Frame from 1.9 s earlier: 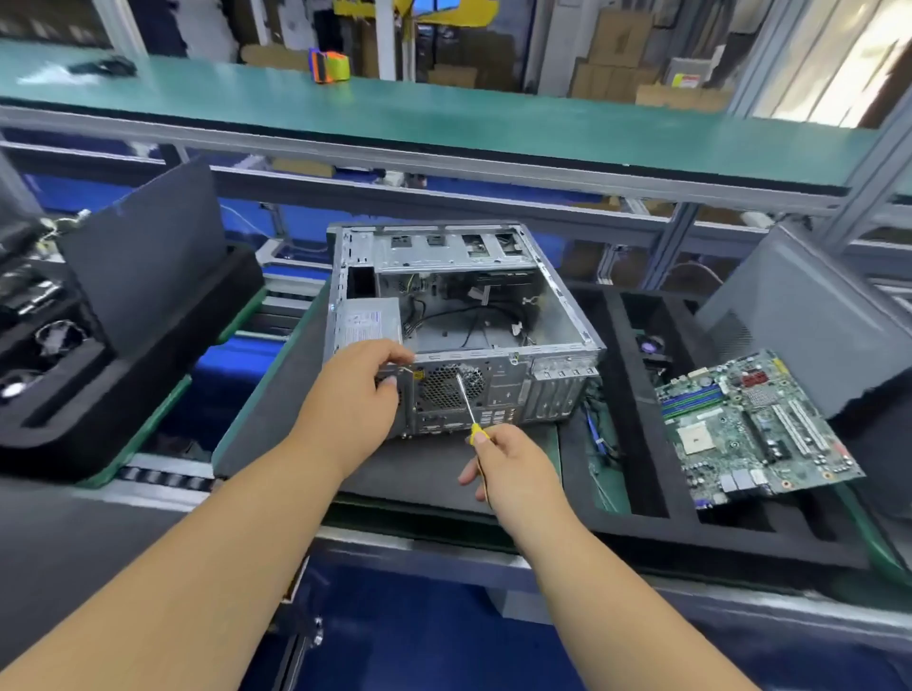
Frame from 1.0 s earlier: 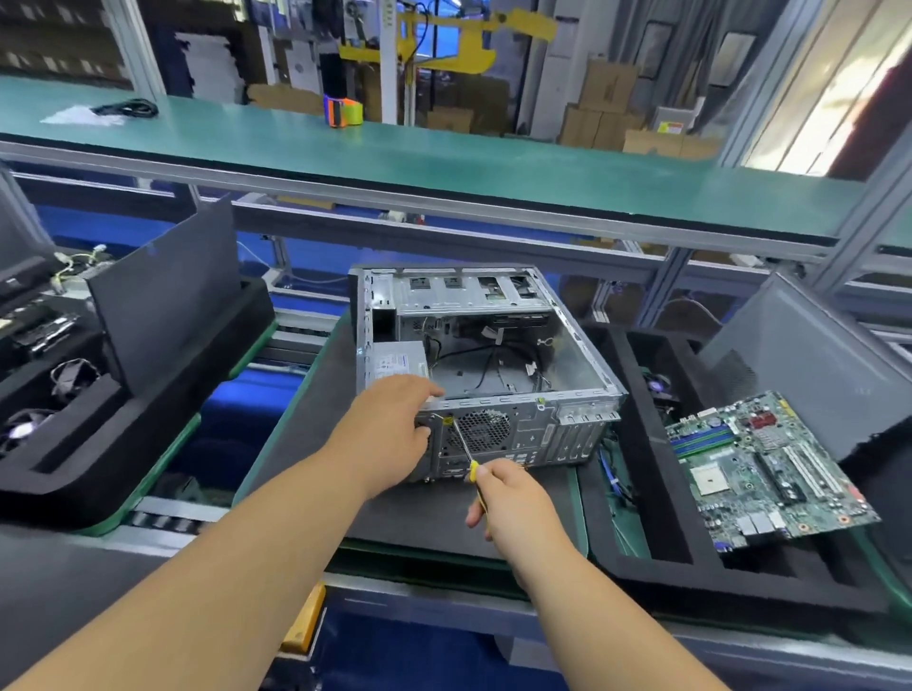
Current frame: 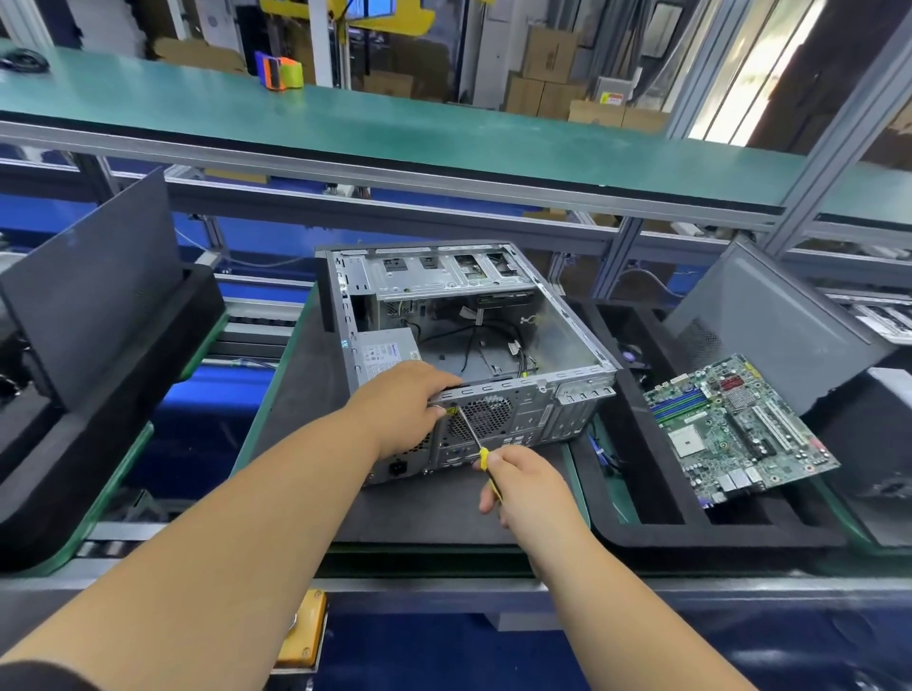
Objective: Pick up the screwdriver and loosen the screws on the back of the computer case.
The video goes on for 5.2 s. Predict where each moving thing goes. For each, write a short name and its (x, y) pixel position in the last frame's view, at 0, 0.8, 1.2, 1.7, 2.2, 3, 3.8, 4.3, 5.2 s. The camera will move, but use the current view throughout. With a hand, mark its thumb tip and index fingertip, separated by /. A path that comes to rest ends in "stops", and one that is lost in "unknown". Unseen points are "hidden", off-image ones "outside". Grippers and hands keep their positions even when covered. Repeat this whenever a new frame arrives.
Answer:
left hand: (444, 404)/(465, 380) (449, 393)/(465, 376) (447, 392)/(461, 374) (442, 389)/(459, 376) (435, 386)/(458, 377) (438, 386)/(461, 375) stops
right hand: (495, 454)/(476, 469) (481, 458)/(471, 470) (479, 446)/(443, 468) (476, 442)/(456, 470) (458, 458)/(466, 475) (462, 457)/(460, 473) (471, 465)/(447, 485) (467, 467)/(457, 484) (466, 467)/(473, 474)

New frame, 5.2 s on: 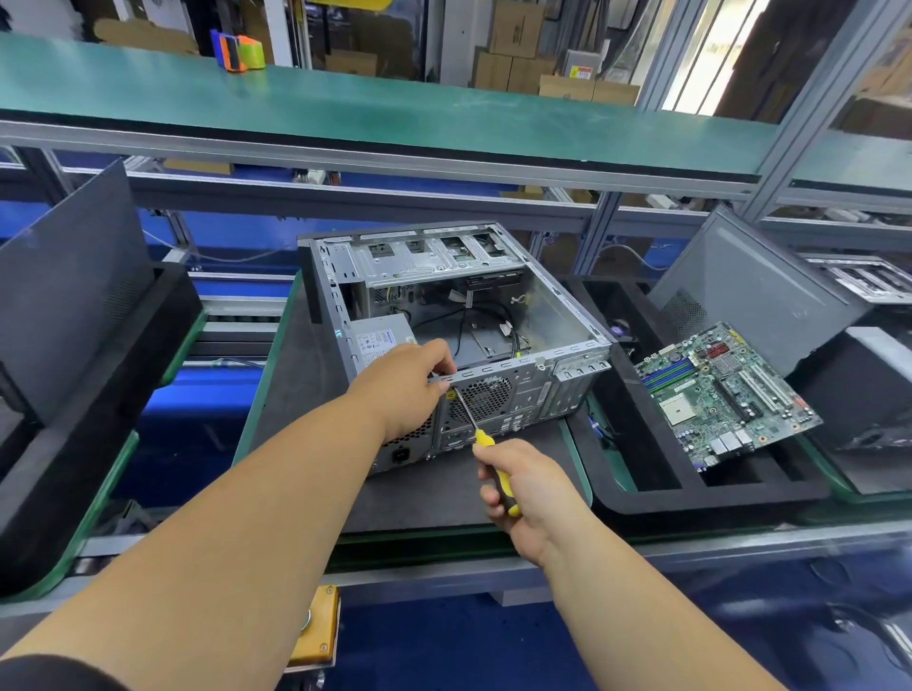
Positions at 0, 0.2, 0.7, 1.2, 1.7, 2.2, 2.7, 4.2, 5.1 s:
right hand: (474, 452)/(481, 458) (481, 442)/(466, 464) (476, 451)/(473, 458) (483, 446)/(464, 464) (487, 441)/(470, 462) (479, 443)/(487, 446) (476, 446)/(484, 450) (490, 448)/(468, 464) (490, 447)/(471, 464)

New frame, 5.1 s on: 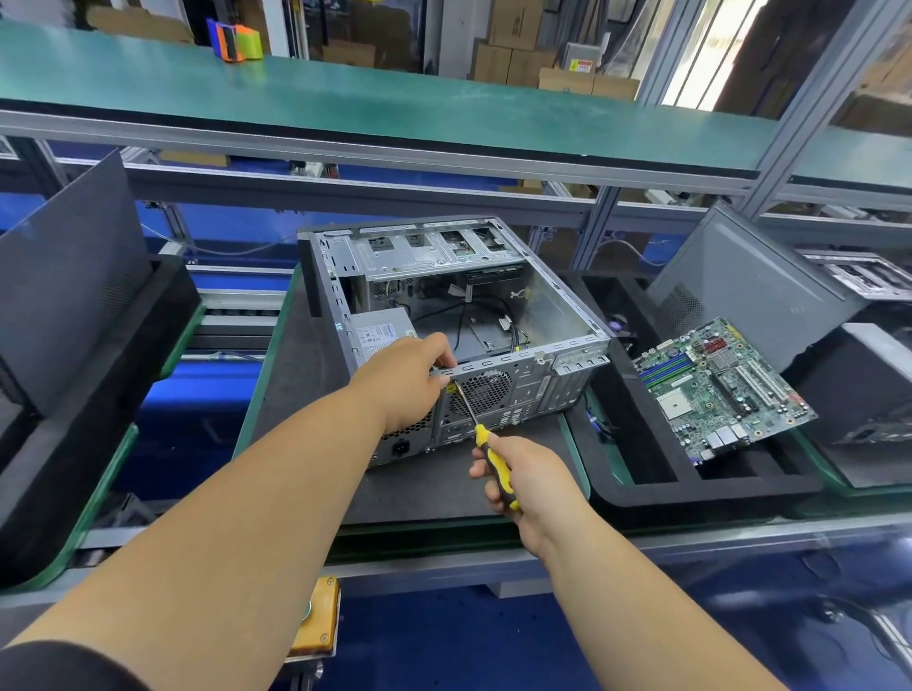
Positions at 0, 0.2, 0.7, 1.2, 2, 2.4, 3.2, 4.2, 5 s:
yellow and black screwdriver: (483, 440) (485, 438) (486, 439) (482, 439) (488, 440) (512, 369) (463, 310) (499, 324) (489, 436)
left hand: (445, 372)/(450, 365) (443, 372)/(449, 364) (444, 372)/(450, 364) (445, 371)/(450, 364) (449, 407)/(459, 408) (439, 390)/(455, 382) (454, 378)/(441, 366) (443, 377)/(442, 367) (442, 377)/(441, 368)
right hand: (490, 440)/(471, 457) (477, 443)/(484, 449) (478, 441)/(480, 447) (478, 435)/(481, 453) (494, 442)/(490, 448) (493, 378)/(500, 383) (467, 325)/(474, 324) (498, 328)/(496, 342) (492, 434)/(485, 449)

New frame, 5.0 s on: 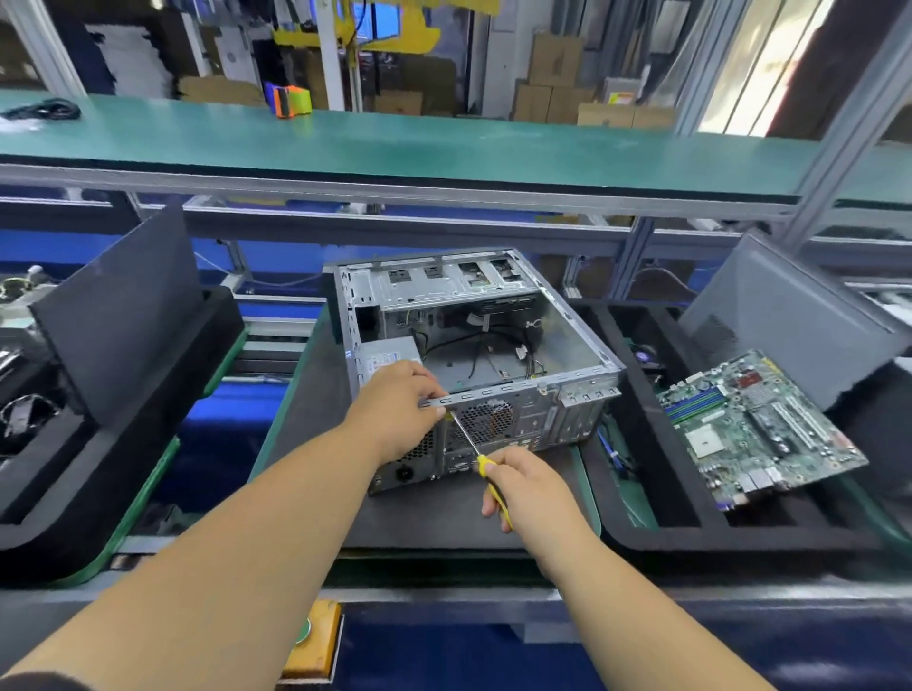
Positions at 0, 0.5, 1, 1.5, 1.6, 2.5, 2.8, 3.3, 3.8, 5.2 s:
right hand: (486, 463)/(479, 478) (488, 459)/(475, 472) (481, 454)/(454, 480) (469, 454)/(457, 478) (469, 452)/(461, 476) (474, 455)/(458, 475) (478, 461)/(494, 487) (483, 465)/(460, 492) (471, 463)/(448, 480) (471, 462)/(448, 478)

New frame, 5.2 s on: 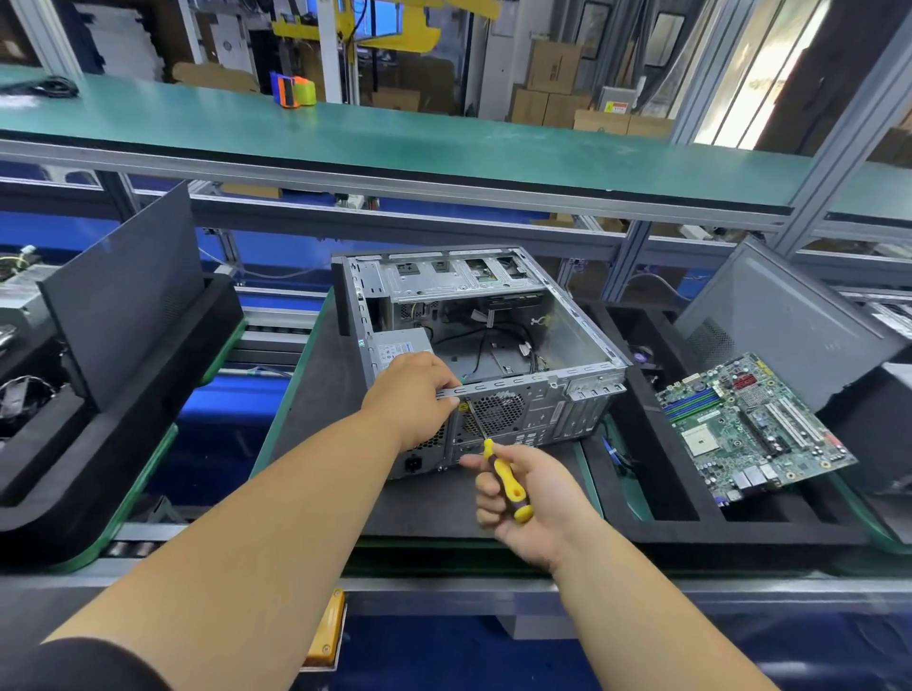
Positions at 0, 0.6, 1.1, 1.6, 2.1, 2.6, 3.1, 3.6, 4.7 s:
yellow and black screwdriver: (492, 454) (491, 450) (503, 446) (501, 446) (499, 450) (499, 452) (505, 446) (511, 446) (498, 461)
left hand: (456, 392)/(458, 382) (456, 391)/(458, 381) (456, 391)/(460, 384) (456, 390)/(459, 383) (440, 371)/(447, 353) (458, 421)/(472, 423) (471, 402)/(480, 404) (473, 397)/(480, 403) (470, 405)/(486, 403)
right hand: (486, 451)/(464, 466) (493, 446)/(481, 476) (504, 447)/(515, 462) (506, 447)/(495, 469) (502, 449)/(492, 464) (495, 469)/(499, 460) (508, 451)/(502, 451) (523, 450)/(508, 447) (491, 461)/(489, 464)

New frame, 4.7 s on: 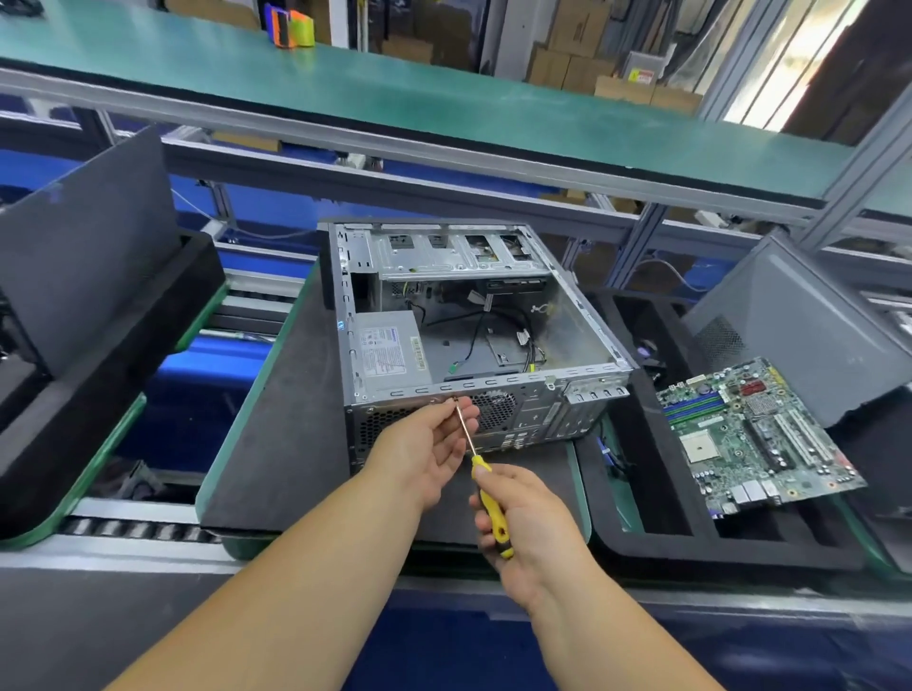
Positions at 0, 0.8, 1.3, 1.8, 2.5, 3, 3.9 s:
yellow and black screwdriver: (480, 472) (479, 476) (566, 459) (705, 489) (693, 447) (624, 478) (541, 485)
left hand: (455, 405)/(472, 405) (453, 405)/(468, 408) (504, 425)/(518, 433) (660, 495)/(677, 512) (623, 463)/(638, 474) (605, 467)/(621, 478) (510, 390)/(486, 369)
right hand: (472, 472)/(470, 474) (477, 483)/(470, 479) (548, 471)/(540, 471) (668, 504)/(674, 501) (676, 459)/(678, 454) (613, 497)/(616, 498) (549, 499)/(538, 504)

